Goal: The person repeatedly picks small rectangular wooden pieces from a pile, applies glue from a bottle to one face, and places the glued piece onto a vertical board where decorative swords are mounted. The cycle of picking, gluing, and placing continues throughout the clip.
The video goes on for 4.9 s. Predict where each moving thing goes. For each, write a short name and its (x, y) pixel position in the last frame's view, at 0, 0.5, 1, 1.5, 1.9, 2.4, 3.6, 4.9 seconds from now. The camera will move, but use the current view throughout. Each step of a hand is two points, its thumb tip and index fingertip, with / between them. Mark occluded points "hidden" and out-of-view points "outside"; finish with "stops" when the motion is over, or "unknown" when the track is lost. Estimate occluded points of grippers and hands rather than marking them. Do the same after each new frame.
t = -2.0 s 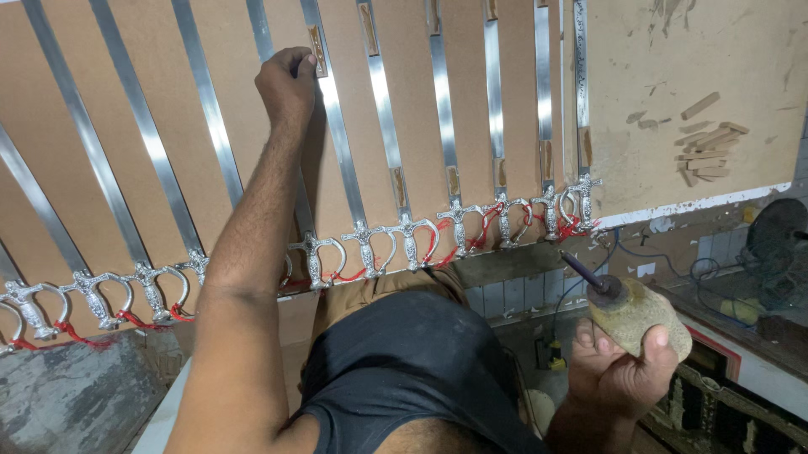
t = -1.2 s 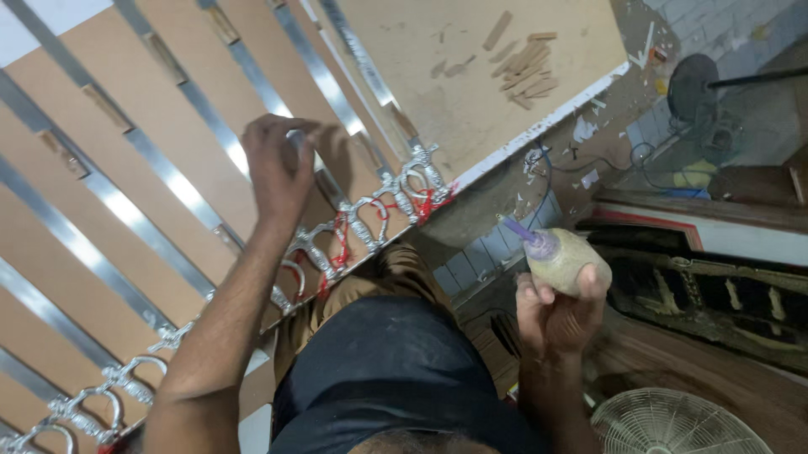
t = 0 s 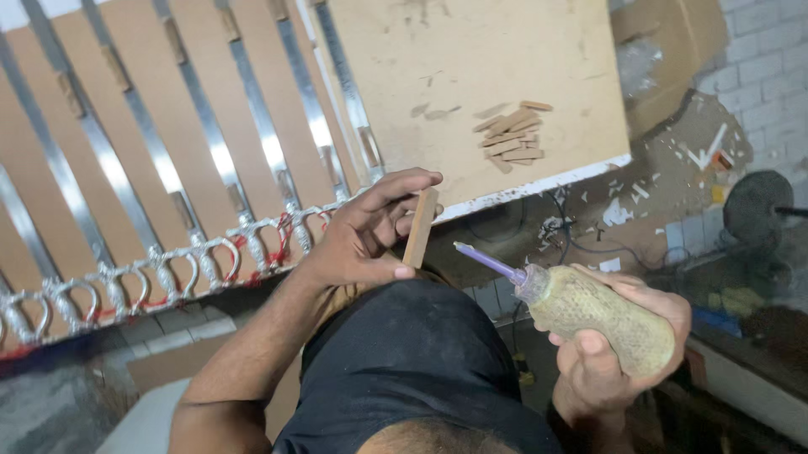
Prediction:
glue bottle with purple nozzle: (596, 318) (385, 364) (206, 435) outside (34, 444) (40, 400) (229, 277) (315, 269)
small wooden piece: (420, 228) (192, 324) (44, 385) outside outside outside (90, 236) (87, 231)
left hand: (407, 277)/(422, 182) (228, 366)/(202, 271) (110, 411)/(71, 321) (35, 426)/outside (9, 424)/outside (7, 423)/outside (145, 253)/(118, 210) (143, 236)/(121, 235)
right hand: (594, 331)/(629, 290) (370, 379)/(405, 308) outside/(228, 363) outside/(59, 419) outside/(49, 397) (8, 415)/(62, 352) (207, 285)/(254, 253) (306, 280)/(331, 258)

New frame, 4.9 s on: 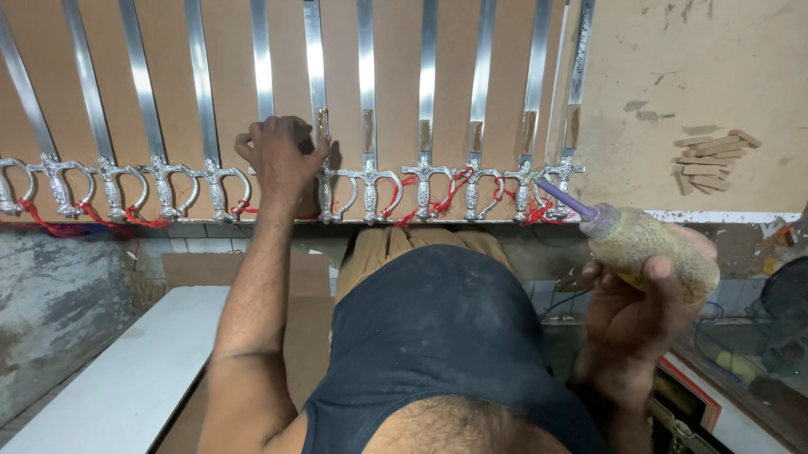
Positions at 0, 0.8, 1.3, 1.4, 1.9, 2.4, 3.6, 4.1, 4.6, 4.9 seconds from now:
glue bottle with purple nozzle: (649, 253) outside outside outside outside outside (716, 307) (613, 250) (527, 267) (504, 300)
small wooden piece: (323, 129) (308, 147) stops
small wooden piece: (369, 131) (369, 131) (369, 131) (369, 131) (369, 131) (358, 129) (360, 137) (328, 126) (323, 193) (344, 200)
left hand: (327, 146)/(305, 139) (323, 153)/(283, 142) (687, 205)/(723, 157) (726, 217)/(774, 175) (533, 137)/(520, 120) (384, 138)/(364, 141) (361, 139)/(350, 139) (328, 139)/(315, 124) (327, 218)/(261, 207) (354, 234)/(279, 222)
right hand: (660, 266)/(657, 245) outside outside outside outside outside (734, 331)/(703, 314) (635, 263)/(624, 226) (525, 288)/(565, 234) (476, 309)/(551, 266)

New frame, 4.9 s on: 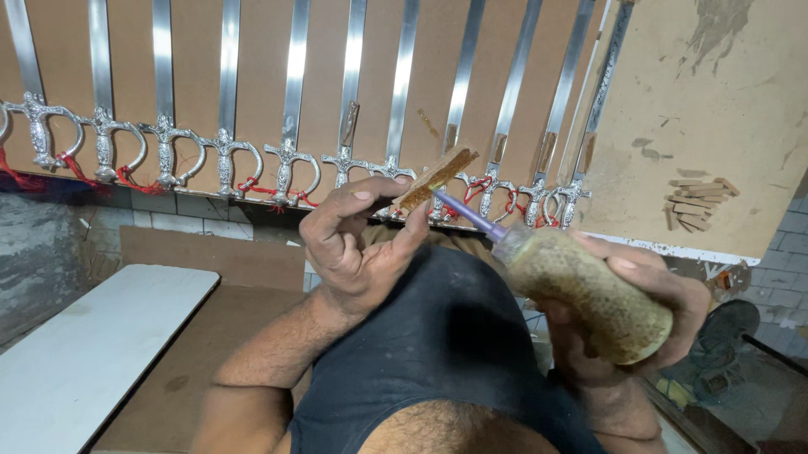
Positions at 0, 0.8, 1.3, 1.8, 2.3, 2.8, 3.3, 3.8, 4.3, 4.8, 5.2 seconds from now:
glue bottle with purple nozzle: (585, 290) (620, 288) (679, 258) (683, 273) (698, 271) (735, 303) outside outside outside (687, 338) (537, 351)
small wooden piece: (436, 178) (456, 188) (366, 118) (401, 128) (400, 125) (376, 125) stops
small wooden piece: hidden hidden hidden hidden hidden hidden hidden (738, 194) (703, 266) (545, 338) (322, 317)
left hand: (422, 215)/(369, 190) (438, 221)/(391, 203) (369, 141)/(347, 118) (400, 149)/(373, 122) (399, 145)/(375, 122) (394, 148)/(362, 124) (617, 208)/(630, 194) (662, 185)/(686, 163) (605, 261)/(621, 212) (476, 308)/(497, 233) (363, 304)/(386, 229)
right hand: (559, 296)/(634, 264) (583, 314)/(665, 277) (678, 267)/(714, 247) (689, 273)/(705, 265) (705, 271)/(724, 266) (741, 310)/(754, 299) outside outside outside (671, 349)/(723, 303) (512, 355)/(574, 318)

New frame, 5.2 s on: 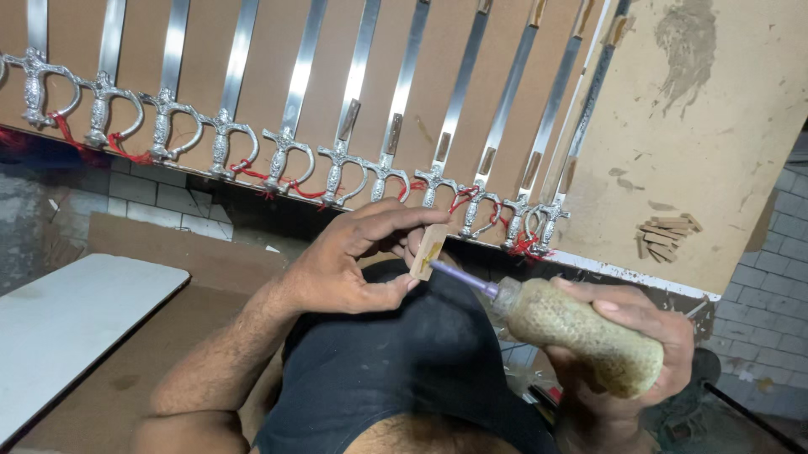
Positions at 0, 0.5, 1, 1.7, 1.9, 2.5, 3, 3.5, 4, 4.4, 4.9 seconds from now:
glue bottle with purple nozzle: (582, 333) (564, 318) (546, 331) (589, 269) (581, 292) (571, 342) (571, 350) (633, 424) outside outside outside
small wooden piece: (429, 251) (401, 251) (396, 255) (361, 92) (367, 9) (409, 5) (400, 5) outside stops
pile of small wooden pieces: (665, 236) (665, 236) (665, 236) (665, 236) (665, 236) (665, 236) (665, 236) (665, 236) (680, 263) (649, 226) (641, 223)
left hand: (404, 286)/(441, 213) (381, 280)/(412, 211) (379, 284)/(408, 216) (350, 123)/(360, 56) (361, 41)/outside (397, 31)/outside (385, 28)/outside (516, 150)/(536, 126) (659, 282)/(721, 264) (655, 252)/(672, 236) (643, 261)/(645, 247)
right hand: (560, 334)/(615, 305) (539, 332)/(599, 299) (527, 337)/(580, 295) (593, 274)/(609, 266) (600, 299)/(592, 288) (579, 355)/(566, 337) (581, 362)/(578, 346) (648, 448)/(641, 418) outside outside outside

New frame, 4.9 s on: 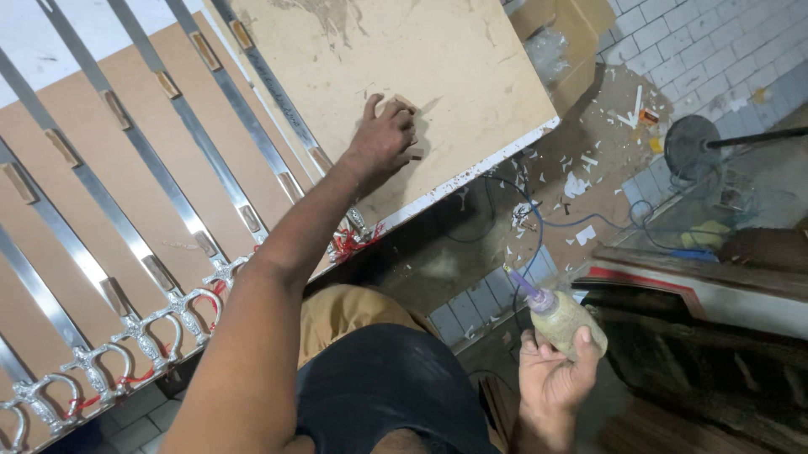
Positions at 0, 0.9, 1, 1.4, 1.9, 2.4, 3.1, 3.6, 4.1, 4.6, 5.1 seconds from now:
glue bottle with purple nozzle: (567, 324) (329, 362) (251, 388) outside outside outside outside (186, 376) (218, 404) (205, 429) (230, 431)
small wooden piece: hidden (213, 334) (164, 361) (34, 426) outside outside outside outside (109, 287) (118, 281) (93, 287)
left hand: (414, 161)/(407, 149) (178, 400)/(181, 290) (113, 439)/(121, 321) outside outside outside outside outside (105, 322)/(82, 276) (111, 315)/(87, 269) (96, 315)/(47, 259)
right hand: (589, 334)/(573, 313) (311, 381)/(352, 322) (225, 406)/(276, 341) outside/(48, 440) outside outside outside/(16, 443) (161, 388)/(207, 341) (205, 416)/(241, 382) (195, 442)/(224, 409) (218, 445)/(254, 404)

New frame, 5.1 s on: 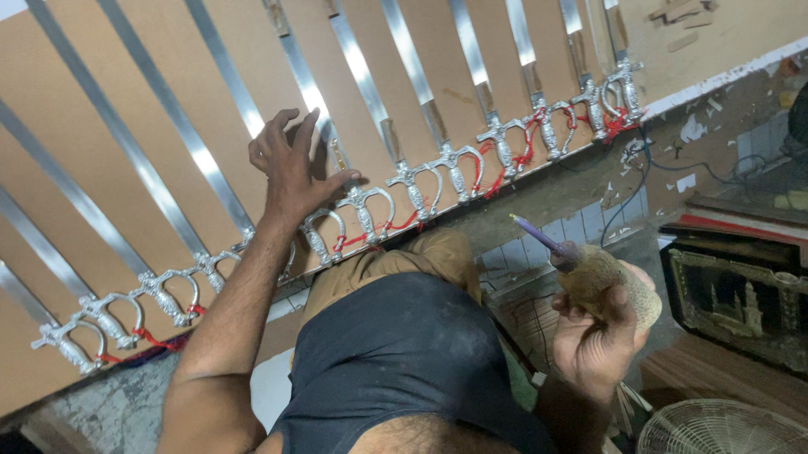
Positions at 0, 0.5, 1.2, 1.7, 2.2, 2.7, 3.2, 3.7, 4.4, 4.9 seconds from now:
glue bottle with purple nozzle: (606, 285) (707, 248) (780, 223) (802, 213) outside (644, 287) (501, 333) (444, 343) (448, 334) (484, 265)
small wooden piece: (340, 156) (319, 182) stops
small wooden piece: hidden hidden hidden (645, 40) (658, 173) (479, 245) (338, 292) (290, 320) (272, 309) (268, 194)
left hand: (362, 181)/(319, 117) (571, 79)/(584, 48) (618, 26)/(617, 6) (648, 64)/(653, 39) (646, 200)/(667, 137) (472, 282)/(444, 188) (340, 326)/(297, 239) (297, 350)/(255, 268) (283, 338)/(244, 269) (281, 215)/(256, 178)
right hand: (624, 292)/(617, 267) (731, 257)/(714, 235) (803, 225)/(780, 213) outside/(807, 198) outside (624, 301)/(666, 251) (481, 340)/(532, 292) (425, 354)/(471, 307) (434, 334)/(482, 295) (485, 271)/(500, 243)

